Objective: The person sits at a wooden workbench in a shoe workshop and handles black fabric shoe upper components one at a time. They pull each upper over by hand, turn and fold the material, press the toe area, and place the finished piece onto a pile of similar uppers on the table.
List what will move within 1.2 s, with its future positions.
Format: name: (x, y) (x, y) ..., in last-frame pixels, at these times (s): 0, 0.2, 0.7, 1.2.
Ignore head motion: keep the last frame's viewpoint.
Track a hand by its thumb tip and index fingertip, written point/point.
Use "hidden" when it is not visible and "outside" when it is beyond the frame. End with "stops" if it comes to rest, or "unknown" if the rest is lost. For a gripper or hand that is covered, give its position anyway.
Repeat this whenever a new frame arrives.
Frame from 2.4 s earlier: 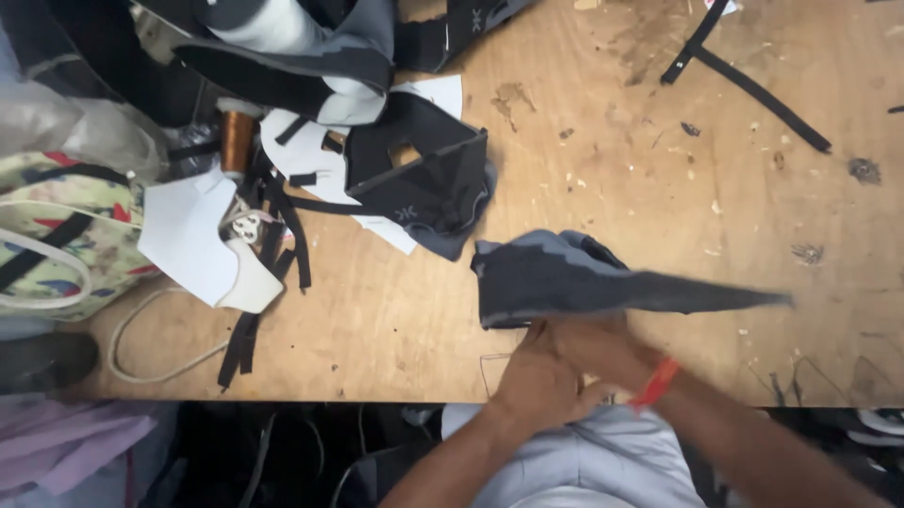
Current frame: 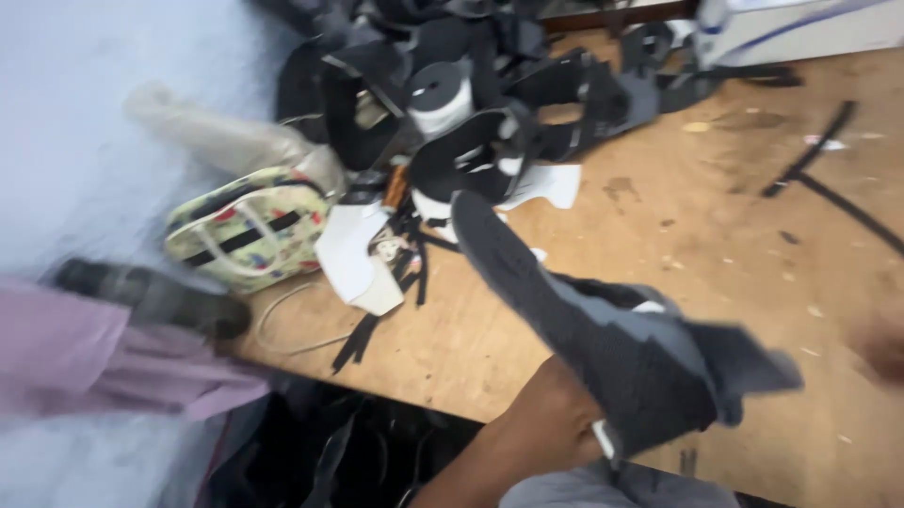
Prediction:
black shoe upper with grey lining: (621, 346) (616, 351) (615, 374) (614, 404)
left hand: (634, 421)/(650, 386) (630, 458)/(648, 418) (578, 429)/(595, 352) (559, 402)/(588, 368)
right hand: (821, 435)/(816, 403) (798, 357)/(781, 350) (737, 480)/(713, 396) outside/(686, 422)

